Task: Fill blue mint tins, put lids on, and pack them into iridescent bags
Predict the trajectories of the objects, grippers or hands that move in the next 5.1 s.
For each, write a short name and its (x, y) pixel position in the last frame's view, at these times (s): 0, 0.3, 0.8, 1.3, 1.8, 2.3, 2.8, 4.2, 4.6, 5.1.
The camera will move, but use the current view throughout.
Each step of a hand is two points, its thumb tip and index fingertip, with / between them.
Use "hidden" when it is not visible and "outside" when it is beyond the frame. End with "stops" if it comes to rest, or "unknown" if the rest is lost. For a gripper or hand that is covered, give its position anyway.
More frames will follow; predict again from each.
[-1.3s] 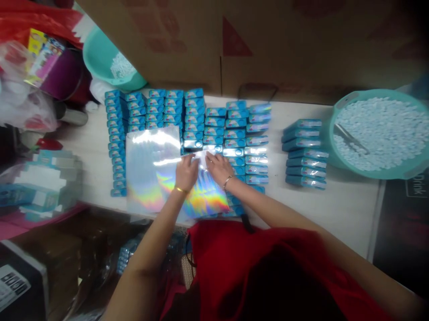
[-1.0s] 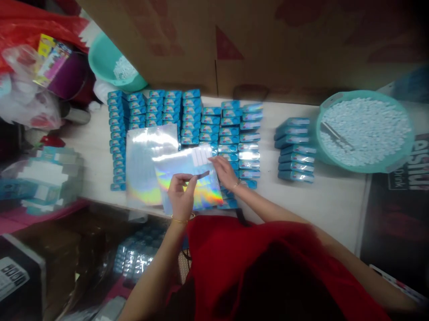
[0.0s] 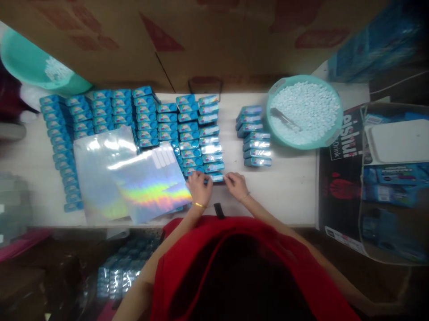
partly peeled holographic sticker sheet: (151, 185) (151, 185) (151, 185) (151, 185) (151, 185) (154, 186) (156, 185) (149, 161) stops
row of small blue boxes: (211, 141) (211, 141) (209, 144) (214, 143) (233, 139) (237, 138) stops
holographic sticker strip: (216, 177) (215, 179) (215, 178) (222, 172) (241, 167) (237, 168) (237, 168) hidden hidden hidden
holographic sticker strip: hidden hidden hidden hidden hidden hidden (149, 153) (185, 98) (188, 99) (186, 102)
left hand: (210, 180)/(209, 182) (209, 186)/(211, 176) (215, 183)/(215, 156) (221, 174)/(222, 148) (239, 170)/(244, 143) (142, 164)/(138, 155) (146, 156)/(151, 153) (176, 99)/(175, 102) (179, 100)/(179, 103) (177, 102)/(176, 97)
right hand: (225, 178)/(224, 183) (228, 183)/(222, 173) (214, 133)/(217, 117) (204, 120)/(202, 108) (221, 113)/(221, 102) (165, 153)/(160, 141) (153, 149)/(156, 153) (194, 94)/(196, 99) (195, 95)/(197, 100) (197, 102)/(195, 101)

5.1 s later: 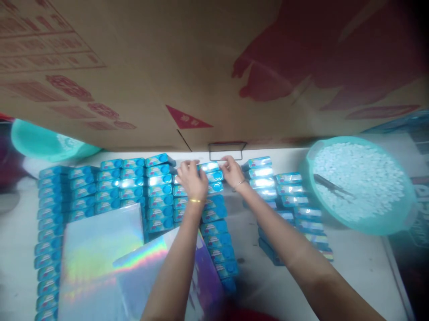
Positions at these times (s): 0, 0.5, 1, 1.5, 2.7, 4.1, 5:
partly peeled holographic sticker sheet: (170, 278) (170, 278) (175, 301) (174, 300) (170, 285) (184, 297) (187, 282)
holographic sticker strip: hidden hidden (164, 240) (164, 282) (217, 178) (213, 177) (213, 177)
holographic sticker strip: hidden hidden hidden hidden hidden (161, 249) (211, 204)
left hand: (201, 170)/(200, 163) (184, 190)/(190, 179) (160, 248)/(161, 244) (152, 293)/(149, 295) (209, 179)/(210, 181) (158, 265)/(165, 253) (197, 207)/(196, 210)
right hand: (223, 165)/(220, 162) (227, 174)/(221, 165) (168, 238)/(173, 238) (166, 239)/(168, 234) (227, 176)/(227, 181) (171, 241)/(170, 244) (220, 203)/(225, 209)

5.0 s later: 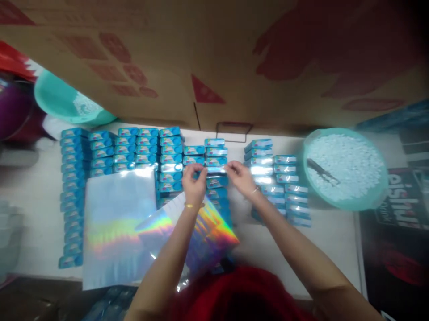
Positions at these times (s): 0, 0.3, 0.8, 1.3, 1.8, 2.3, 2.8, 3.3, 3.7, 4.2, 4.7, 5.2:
partly peeled holographic sticker sheet: (190, 234) (190, 234) (190, 234) (194, 233) (181, 233) (180, 235) (177, 235) (177, 235) (177, 235) (186, 233) (187, 233) (180, 238)
holographic sticker strip: (216, 169) (222, 162) (220, 162) stops
holographic sticker strip: hidden hidden hidden hidden (163, 204) (152, 233) (207, 185) (222, 172) (220, 172) stops
holographic sticker strip: hidden hidden hidden hidden hidden hidden hidden hidden hidden hidden (160, 208) (154, 238)
left hand: (205, 170)/(203, 172) (214, 160)/(214, 162) (212, 163)/(211, 155) (178, 192)/(177, 184) (157, 210)/(163, 206) (138, 240)/(135, 241) (196, 185)/(195, 188) (213, 172)/(213, 175) (210, 178)/(213, 171) (164, 197)/(169, 189) (154, 211)/(159, 203) (143, 240)/(140, 239)
right hand: (224, 168)/(227, 174) (233, 160)/(233, 165) (233, 165)/(231, 157) (217, 180)/(211, 176) (167, 200)/(170, 202) (164, 201)/(165, 200) (217, 183)/(220, 191) (230, 170)/(230, 174) (233, 174)/(228, 167) (207, 191)/(201, 184) (174, 210)/(164, 205) (163, 210)/(161, 212)

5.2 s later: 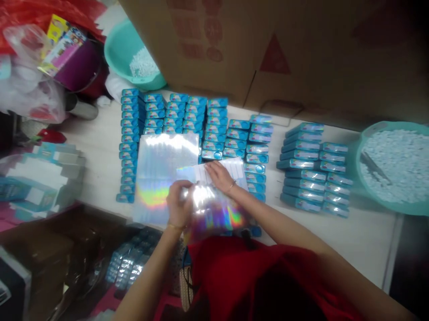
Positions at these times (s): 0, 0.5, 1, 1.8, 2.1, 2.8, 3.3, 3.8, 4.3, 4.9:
holographic sticker strip: (200, 188) (255, 168) (263, 157) (257, 158) stops
holographic sticker strip: hidden hidden hidden hidden (191, 173) (193, 190) (250, 173) (267, 166) (261, 167) (256, 168)
left hand: (194, 186)/(192, 185) (244, 166)/(242, 169) (258, 156)/(256, 158) (230, 164)/(235, 154) (189, 171)/(191, 168) (186, 194)/(182, 195) (241, 173)/(234, 174) (261, 165)/(256, 167) (254, 167)/(253, 168) (241, 166)/(239, 160)
right hand: (208, 168)/(204, 171) (265, 168)/(265, 176) (273, 157)/(269, 162) (269, 169)/(264, 162) (206, 180)/(198, 175) (201, 178)/(196, 174) (261, 172)/(262, 177) (279, 166)/(277, 173) (273, 166)/(271, 171) (277, 179)/(272, 167)

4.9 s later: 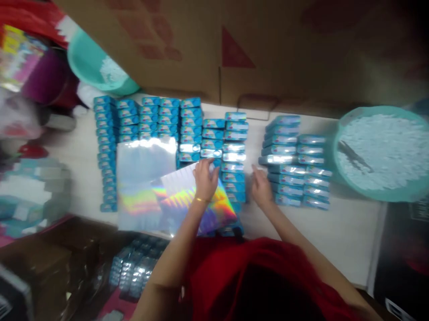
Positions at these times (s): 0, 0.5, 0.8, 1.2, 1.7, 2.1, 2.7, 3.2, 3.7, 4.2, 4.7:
partly peeled holographic sticker sheet: (194, 201) (198, 202) (196, 199) (184, 197) (179, 195) (179, 195) (179, 195) (189, 195) (185, 195) (183, 196) (178, 195)
holographic sticker strip: hidden (160, 187) (157, 185) (137, 207) (215, 184) (239, 177) (237, 175) (234, 176) stops
holographic sticker strip: hidden hidden hidden hidden hidden hidden hidden hidden (151, 181) (149, 184) (168, 208)
left hand: (215, 168)/(212, 161) (155, 186)/(156, 186) (152, 189)/(157, 184) (125, 215)/(122, 216) (204, 185)/(202, 188) (230, 177)/(229, 179) (225, 181)/(231, 173) (156, 178)/(159, 171) (145, 181)/(150, 178) (146, 185)/(148, 184) (156, 215)/(152, 215)
right hand: (253, 177)/(248, 165) (160, 182)/(162, 180) (156, 175)/(162, 178) (139, 181)/(144, 177) (223, 184)/(226, 188) (250, 176)/(251, 180) (251, 184)/(246, 173) (216, 185)/(206, 178) (170, 187)/(161, 182) (169, 187)/(161, 181) (174, 206)/(177, 205)

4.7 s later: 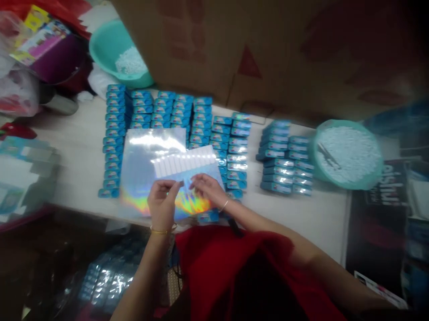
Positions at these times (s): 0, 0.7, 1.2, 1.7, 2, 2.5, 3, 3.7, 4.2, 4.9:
partly peeled holographic sticker sheet: (189, 182) (189, 182) (189, 182) (189, 182) (193, 180) (184, 189) (193, 202) (168, 268) (139, 196) (181, 181)
holographic sticker strip: (186, 183) (247, 177) (241, 174) stops
left hand: (179, 184)/(174, 186) (243, 175)/(238, 176) (237, 173)/(236, 174) (234, 182)/(239, 175) (178, 173)/(167, 166) (164, 185)/(152, 184) (156, 202)/(151, 198) (99, 258)/(97, 243) (108, 161)/(106, 165) (198, 163)/(199, 153)
right hand: (195, 178)/(193, 182) (258, 176)/(256, 182) (252, 173)/(249, 177) (252, 188)/(244, 179) (237, 170)/(235, 164) (210, 176)/(212, 169) (222, 189)/(221, 172) (108, 261)/(130, 239) (164, 176)/(173, 181) (210, 158)/(212, 166)

